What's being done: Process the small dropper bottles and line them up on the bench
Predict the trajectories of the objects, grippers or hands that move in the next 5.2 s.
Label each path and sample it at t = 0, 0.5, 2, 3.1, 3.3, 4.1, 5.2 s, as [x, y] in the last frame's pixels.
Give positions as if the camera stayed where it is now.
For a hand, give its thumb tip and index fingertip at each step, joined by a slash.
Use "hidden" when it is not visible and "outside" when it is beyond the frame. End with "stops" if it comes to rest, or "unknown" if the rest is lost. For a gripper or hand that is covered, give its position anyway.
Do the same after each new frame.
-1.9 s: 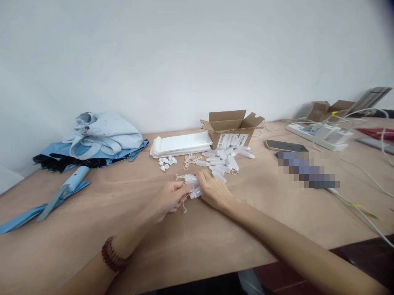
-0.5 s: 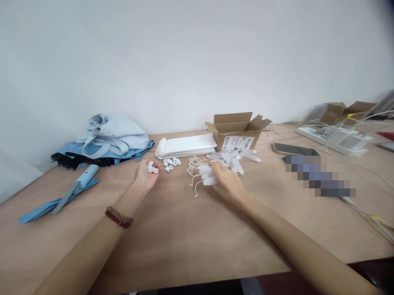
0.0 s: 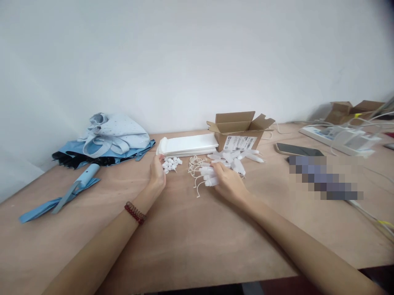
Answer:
bunch of uncapped translucent dropper bottles: [209, 175] [210, 176] [206, 180] [209, 169] [210, 170] [209, 175] [188, 202]
small bunch of cream rubber cords: [198, 181] [199, 182] [195, 182] [194, 175] [193, 178] [180, 178] [178, 168]
left hand: [161, 157]/[164, 154] [158, 161]/[164, 157] [197, 192]/[190, 161] [191, 178]/[186, 189] [191, 182]/[183, 193] [185, 174]/[184, 185] [185, 159]/[184, 166]
right hand: [219, 179]/[210, 168] [219, 179]/[211, 167] [212, 180]/[206, 172] [221, 172]/[208, 162] [222, 170]/[210, 161] [200, 186]/[199, 175] [192, 208]/[181, 202]

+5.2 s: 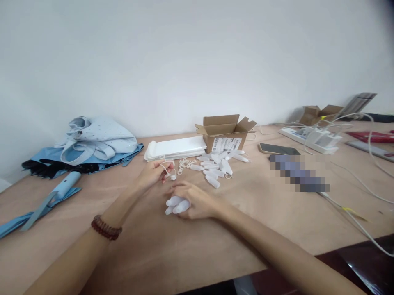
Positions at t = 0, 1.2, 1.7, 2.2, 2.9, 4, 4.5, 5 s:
bunch of uncapped translucent dropper bottles: [178, 205] [200, 173] [223, 152] [232, 147] [212, 168] hidden hidden hidden
small bunch of cream rubber cords: [167, 171] [173, 167] [183, 166] hidden hidden hidden hidden hidden
left hand: [174, 162]/[174, 169] [172, 171]/[171, 171] [182, 170]/[184, 167] [189, 170]/[190, 166] [213, 184]/[202, 158] [218, 183]/[209, 155] stops
right hand: [182, 211]/[171, 205] [198, 181]/[199, 176] [214, 157]/[217, 154] [221, 150]/[220, 147] [205, 177]/[204, 158] [235, 159]/[225, 156] [227, 162]/[227, 156] [224, 156]/[224, 155]

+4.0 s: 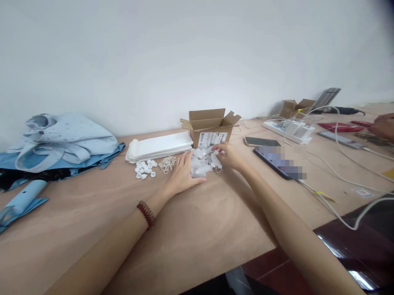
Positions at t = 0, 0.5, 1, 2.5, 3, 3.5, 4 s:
bunch of white-capped dropper bottles: hidden [215, 153] [212, 154] [236, 138] [225, 142] [229, 144] [208, 150]
right hand: [221, 154]/[212, 152] [214, 158]/[214, 152] [210, 152]/[209, 151] [235, 142]/[235, 141] [225, 145]/[222, 144] [220, 149]/[221, 148] [209, 154]/[207, 153]

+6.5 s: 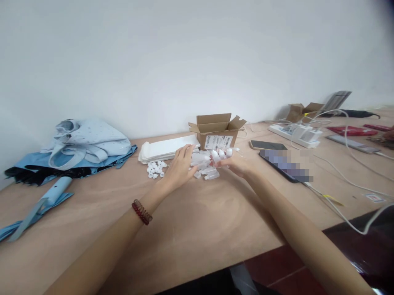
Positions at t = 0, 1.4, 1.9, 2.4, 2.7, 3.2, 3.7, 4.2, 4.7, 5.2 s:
bunch of white-capped dropper bottles: [221, 154] [234, 145] [230, 145] [199, 173] [195, 176] [190, 183] [194, 180] stops
small translucent dropper bottle: [208, 170] [221, 175] [211, 154] [186, 174] [182, 174] hidden hidden hidden hidden hidden
left hand: [199, 165]/[198, 147] [224, 178]/[218, 179] [213, 151]/[213, 148] [186, 182]/[184, 178] [184, 180]/[182, 178] [182, 191]/[189, 185] [185, 183]/[187, 184] stops
right hand: [214, 166]/[214, 159] [229, 151]/[230, 147] [222, 153]/[219, 148] [193, 186]/[194, 180] [190, 190]/[193, 183] [187, 197]/[186, 180] [190, 193]/[188, 181] [187, 194]/[188, 183] [187, 200]/[185, 182] [187, 194]/[189, 185]

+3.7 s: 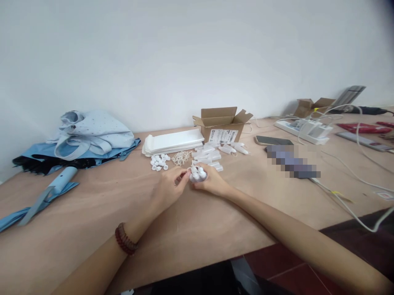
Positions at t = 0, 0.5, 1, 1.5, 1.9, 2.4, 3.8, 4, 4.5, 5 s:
bunch of white-capped dropper bottles: [198, 174] [200, 174] [197, 176] [198, 174] [198, 174] [196, 175] [192, 176] stops
left hand: [189, 176]/[191, 177] [191, 178]/[194, 180] [191, 176]/[191, 175] [192, 177]/[193, 176] [187, 177]/[188, 180] [190, 179]/[194, 175] [179, 170]/[179, 175] [184, 176]/[185, 178] [180, 171]/[181, 176] [186, 176]/[187, 182]
right hand: [194, 186]/[192, 174] [191, 186]/[192, 176] [191, 192]/[189, 174] [191, 187]/[193, 178] [196, 182]/[196, 175] [194, 182]/[192, 173] [195, 182]/[189, 173] [194, 183]/[189, 174] [194, 182]/[188, 172] [191, 182]/[184, 173]

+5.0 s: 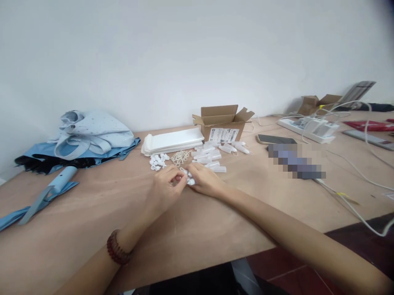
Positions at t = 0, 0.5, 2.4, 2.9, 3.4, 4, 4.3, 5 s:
bunch of white-capped dropper bottles: [188, 177] [187, 176] [188, 174] [188, 175] [190, 175] [193, 173] [194, 169] [197, 170]

